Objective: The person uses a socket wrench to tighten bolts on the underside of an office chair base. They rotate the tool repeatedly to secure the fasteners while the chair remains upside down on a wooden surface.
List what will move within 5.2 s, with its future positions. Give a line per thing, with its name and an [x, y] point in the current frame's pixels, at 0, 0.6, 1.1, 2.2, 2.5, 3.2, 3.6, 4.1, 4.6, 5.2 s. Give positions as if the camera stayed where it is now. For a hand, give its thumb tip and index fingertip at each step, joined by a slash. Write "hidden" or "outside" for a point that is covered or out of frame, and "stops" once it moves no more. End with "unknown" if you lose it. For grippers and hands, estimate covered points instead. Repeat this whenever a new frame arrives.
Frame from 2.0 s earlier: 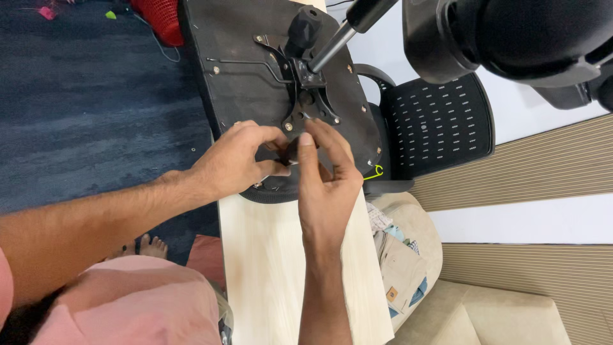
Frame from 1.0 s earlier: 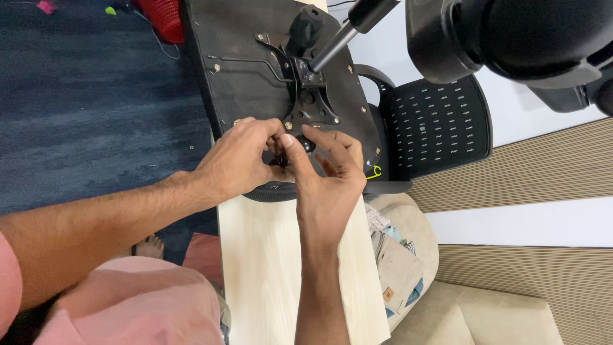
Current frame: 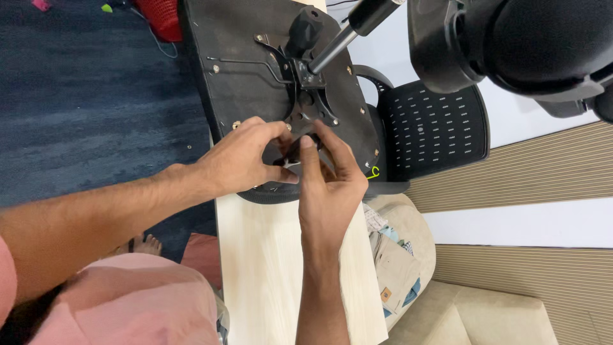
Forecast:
black-handled screwdriver: [293, 152] [297, 150] [294, 148] [300, 160] [295, 151] [294, 156] [292, 161] [293, 160] [290, 165] [299, 170]
left hand: [293, 179]/[289, 150] [298, 172]/[302, 150] [291, 174]/[284, 145] [295, 172]/[299, 153] [299, 177]/[300, 154] [298, 172]/[302, 154] [296, 175]/[300, 159] [255, 185]/[261, 169] [247, 176]/[255, 169] [253, 180]/[257, 173]
right hand: [306, 143]/[315, 124] [314, 142]/[314, 122] [301, 141]/[311, 121] [297, 134]/[308, 133] [306, 144]/[313, 119] [299, 138]/[322, 121] [286, 149]/[302, 141] [307, 152]/[319, 129] [298, 158]/[311, 135] [308, 163]/[321, 141]

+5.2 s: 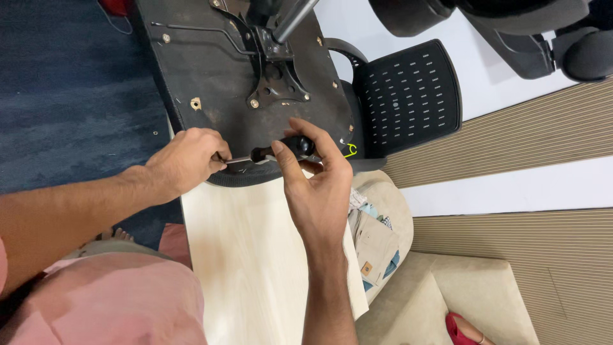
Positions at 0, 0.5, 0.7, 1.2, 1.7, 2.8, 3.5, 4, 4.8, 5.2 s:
black-handled screwdriver: [267, 152] [268, 150] [265, 150] [264, 143] [257, 140] [260, 142] [247, 140] [238, 134] [250, 142] [249, 145]
left hand: [223, 166]/[226, 159] [225, 170]/[227, 162] [222, 170]/[224, 163] [223, 171]/[223, 164] [227, 172]/[225, 167] [231, 169]/[228, 165] [232, 161]/[230, 164] [236, 161]/[232, 165] [254, 164]/[246, 140] [258, 160]/[250, 135]
right hand: [276, 144]/[289, 120] [279, 141]/[291, 118] [277, 140]/[288, 118] [273, 129]/[291, 106] [261, 122]/[290, 93] [263, 108]/[279, 108] [249, 119]/[249, 106] [236, 119]/[242, 93] [248, 115]/[277, 124] [247, 127]/[260, 120]

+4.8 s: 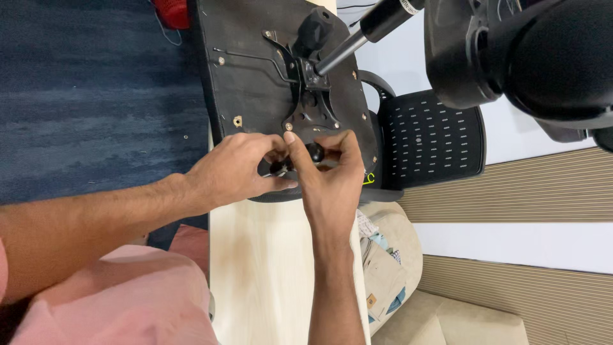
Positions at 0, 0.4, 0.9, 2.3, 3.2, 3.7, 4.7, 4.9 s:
black-handled screwdriver: [286, 164] [286, 168] [285, 162] [279, 162] [278, 164] [279, 157] [276, 164] [276, 154]
left hand: [287, 185]/[281, 161] [292, 182]/[288, 158] [287, 174]/[283, 158] [279, 177]/[274, 166] [289, 186]/[288, 167] [285, 176]/[284, 156] [290, 179]/[290, 162] [283, 168]/[283, 155]
right hand: [290, 141]/[313, 150] [287, 152]/[299, 146] [286, 147]/[294, 135] [288, 155]/[290, 126] [279, 156]/[296, 142] [281, 156]/[300, 134] [275, 159]/[291, 140] [279, 150]/[288, 125]

